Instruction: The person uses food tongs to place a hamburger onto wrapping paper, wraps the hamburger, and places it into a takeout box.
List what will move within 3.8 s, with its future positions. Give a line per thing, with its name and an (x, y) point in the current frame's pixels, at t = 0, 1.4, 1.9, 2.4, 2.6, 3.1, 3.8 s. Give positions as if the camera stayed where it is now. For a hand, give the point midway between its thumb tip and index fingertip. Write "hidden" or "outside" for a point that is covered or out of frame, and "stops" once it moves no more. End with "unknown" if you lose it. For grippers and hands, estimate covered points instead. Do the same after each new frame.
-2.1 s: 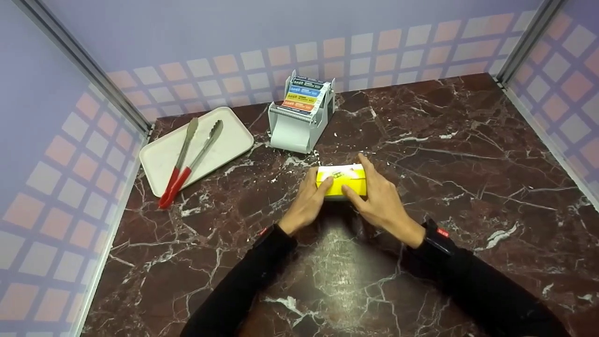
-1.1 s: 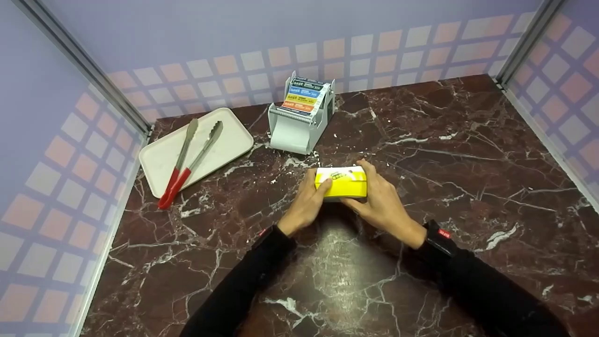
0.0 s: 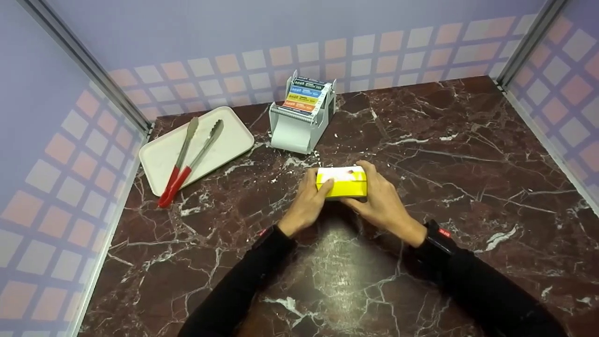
yellow burger takeout box: (342, 183) (339, 169) (339, 170) (339, 172) (339, 173) stops
left hand: (326, 174) (319, 163) (314, 160) (315, 163) (315, 164) (317, 169) (320, 170)

